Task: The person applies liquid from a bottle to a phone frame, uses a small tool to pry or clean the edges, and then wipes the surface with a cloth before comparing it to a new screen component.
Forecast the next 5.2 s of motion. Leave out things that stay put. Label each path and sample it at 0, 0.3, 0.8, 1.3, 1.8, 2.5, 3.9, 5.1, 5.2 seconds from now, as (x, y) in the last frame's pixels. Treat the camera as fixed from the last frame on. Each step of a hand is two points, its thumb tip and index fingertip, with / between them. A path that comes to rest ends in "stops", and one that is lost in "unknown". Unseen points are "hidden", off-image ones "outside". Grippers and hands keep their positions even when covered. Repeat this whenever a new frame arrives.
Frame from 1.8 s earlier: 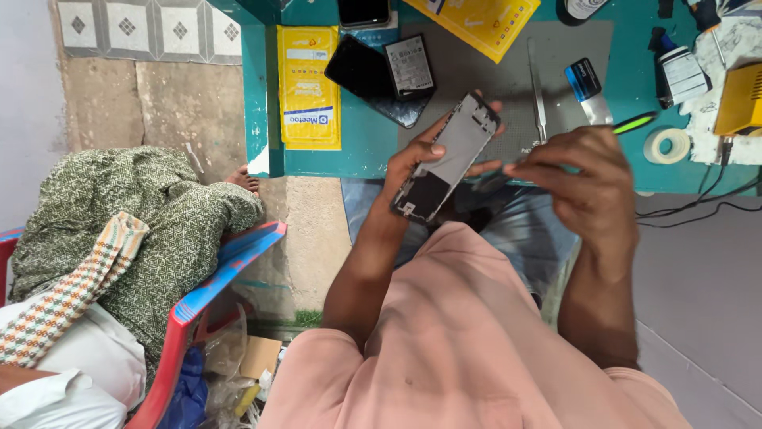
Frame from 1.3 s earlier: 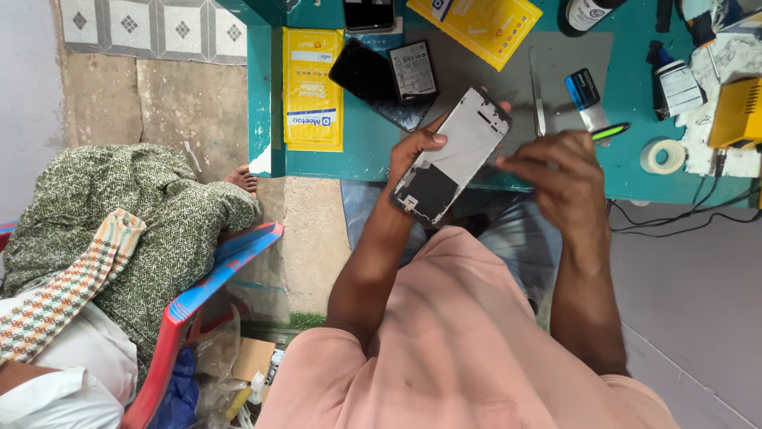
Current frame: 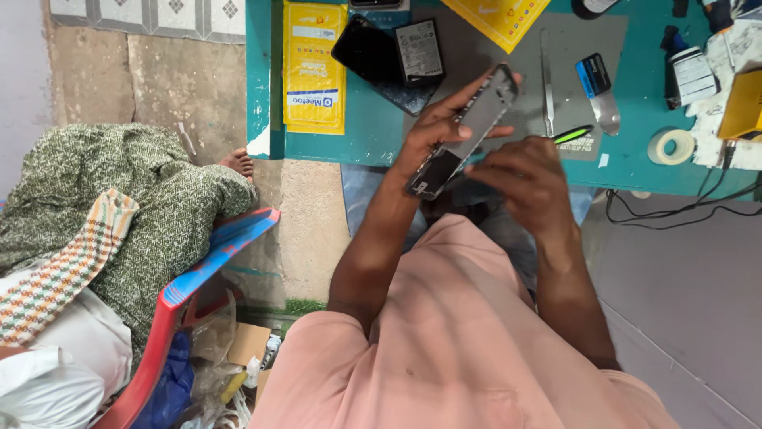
grey and black phone frame: (463, 133) (460, 136) (452, 141) (450, 162) (460, 173) (474, 126) (502, 172) (510, 175) (510, 175)
green and black toothbrush: (542, 145) (562, 141) (602, 123) (639, 104) (673, 102) stops
left hand: (461, 133)/(498, 69) (458, 132)/(496, 77) (449, 137)/(486, 80) (446, 150)/(488, 115) (468, 128)/(504, 131) (425, 111)/(489, 98) (469, 139)/(520, 158) (478, 144)/(522, 165) (478, 144)/(521, 164)
right hand: (497, 178)/(472, 172) (524, 173)/(495, 157) (569, 131)/(543, 110) (639, 98)/(651, 76) (515, 152)/(513, 145) (470, 188)/(469, 174) (575, 143)/(545, 118) (571, 124)/(528, 122) (570, 125)/(529, 123)

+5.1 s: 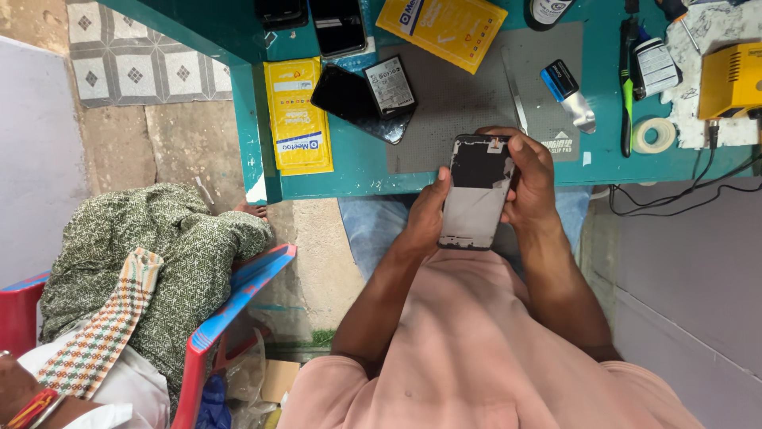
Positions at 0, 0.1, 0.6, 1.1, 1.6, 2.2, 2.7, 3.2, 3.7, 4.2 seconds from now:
grey and black phone frame: (476, 192) (477, 192) (476, 190) (474, 191) (469, 190) (471, 185) (470, 181) (465, 157) (463, 124) (456, 131)
phone screen with orange flex cable: (358, 102) (358, 102) (358, 102) (358, 102) (358, 102) (358, 102) (358, 102) (358, 102) (362, 100) (369, 118)
left hand: (440, 168)/(490, 180) (440, 167)/(490, 179) (442, 169)/(486, 180) (439, 170)/(478, 175) (438, 168)/(481, 177) (439, 163)/(484, 172) (438, 158)/(482, 168) (434, 132)/(462, 150) (361, 146)/(368, 110) (345, 126)/(353, 109)
right hand: (521, 138)/(485, 141) (520, 139)/(485, 142) (515, 136)/(482, 142) (512, 136)/(479, 147) (509, 138)/(477, 140) (515, 141)/(486, 154) (512, 132)/(479, 141) (482, 145)/(479, 138) (482, 101)/(489, 97) (501, 106)/(510, 91)

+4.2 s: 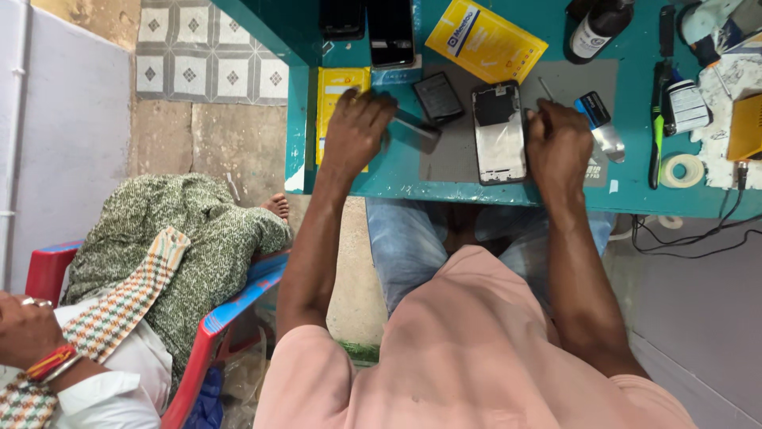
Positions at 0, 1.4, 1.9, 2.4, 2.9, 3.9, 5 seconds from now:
phone screen with orange flex cable: (402, 120) (340, 270) (340, 265) (341, 256) (356, 253) (362, 265) (416, 158)
pale green cloth: (700, 24) (700, 24) (700, 24) (488, 146) (359, 220) hidden (386, 251)
left hand: (383, 120)/(393, 104) (335, 266)/(343, 249) (326, 266)/(350, 249) (325, 261)/(351, 236) (333, 260)/(365, 237) (343, 272)/(378, 248) (398, 273)/(395, 266)
right hand: (532, 116)/(542, 102) (385, 288)/(378, 261) (538, 136)/(534, 133) (670, 12)/(676, 8) (390, 242)/(365, 233) (380, 240)/(371, 225) (422, 164)/(435, 161)

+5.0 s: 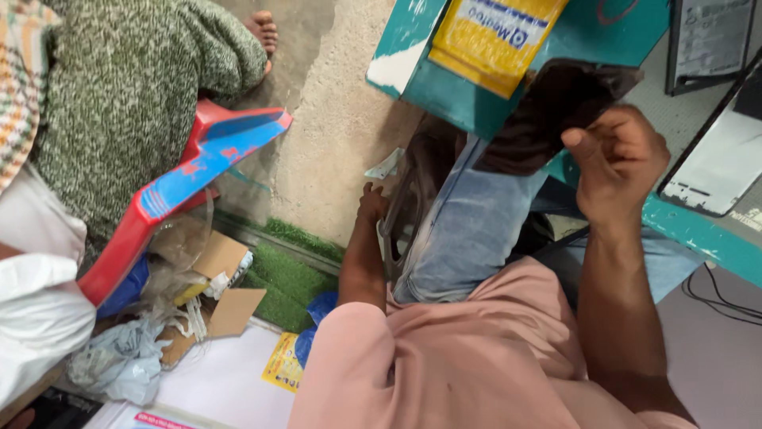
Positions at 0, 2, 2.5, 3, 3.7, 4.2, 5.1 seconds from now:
phone screen with orange flex cable: (557, 117) hidden (562, 104) (525, 168) (521, 186) (420, 278) (541, 287)
pale green cloth: (385, 164) hidden hidden hidden (374, 194) (419, 219) (590, 314)

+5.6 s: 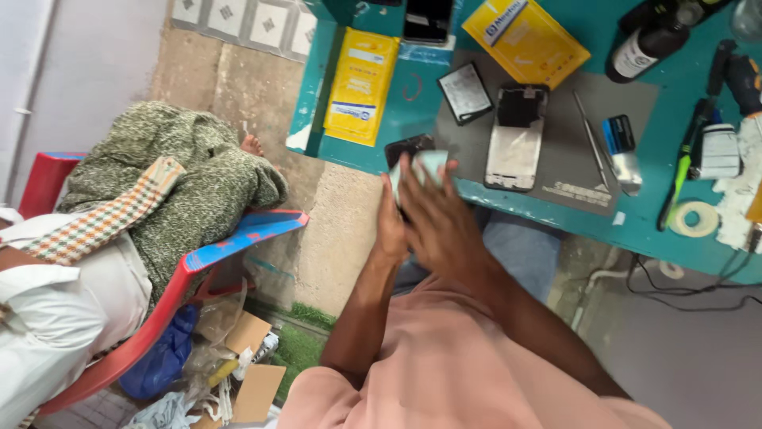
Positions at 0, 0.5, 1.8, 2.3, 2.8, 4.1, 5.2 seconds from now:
grey and black phone frame: (517, 136) (517, 136) (517, 136) (517, 136) (517, 136) (519, 133) (476, 136)
phone screen with orange flex cable: (413, 179) (394, 190) (375, 171) (385, 173) (386, 196) (583, 116) (540, 176)
pale green cloth: (419, 170) (407, 218) (462, 226) (391, 199) (364, 90) (360, 85) (360, 85)
left hand: (380, 180)/(415, 154) (356, 177)/(417, 167) (329, 170)/(386, 141) (340, 175)/(396, 146) (358, 179)/(409, 173) (509, 151)/(490, 139) (462, 162)/(493, 108)
right hand: (385, 223)/(395, 170) (380, 273)/(384, 230) (441, 223)/(447, 211) (382, 220)/(373, 184) (364, 107)/(371, 57) (572, 150)/(572, 130) (531, 235)/(561, 194)

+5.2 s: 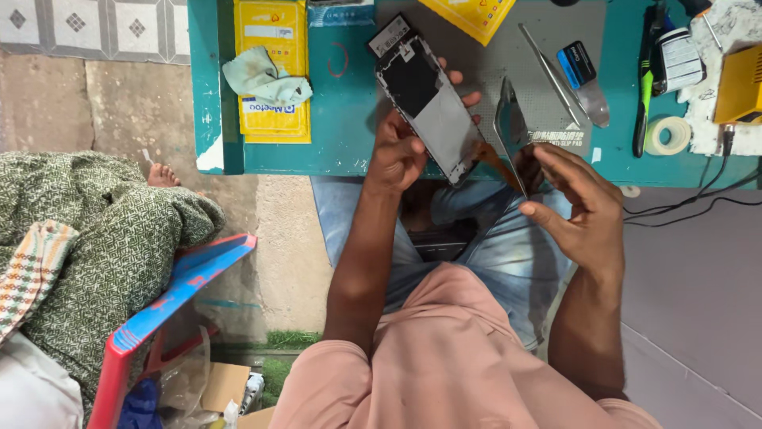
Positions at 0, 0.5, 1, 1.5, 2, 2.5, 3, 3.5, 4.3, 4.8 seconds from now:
grey and black phone frame: (430, 108) (425, 113) (426, 109) (423, 110) (421, 112) (423, 112) (429, 116) (427, 115) (438, 120) (434, 87)
phone screen with orange flex cable: (514, 136) (510, 140) (505, 141) (504, 147) (500, 150) (496, 153) (497, 145) (524, 141) (609, 149) (622, 135)
left hand: (423, 146)/(439, 65) (420, 154)/(430, 67) (429, 157)/(434, 70) (428, 159)/(429, 70) (429, 163)/(431, 78) (431, 161)/(431, 73) (434, 161)/(434, 73) (423, 158)/(439, 70) (419, 156)/(460, 74) (408, 157)/(470, 40)
right hand: (521, 206)/(543, 151) (521, 210)/(567, 140) (512, 209)/(579, 138) (511, 212)/(580, 139) (505, 210)/(577, 139) (499, 208)/(572, 138) (501, 208)/(560, 135) (517, 213)/(573, 131) (607, 220)/(560, 139) (578, 250)/(566, 120)

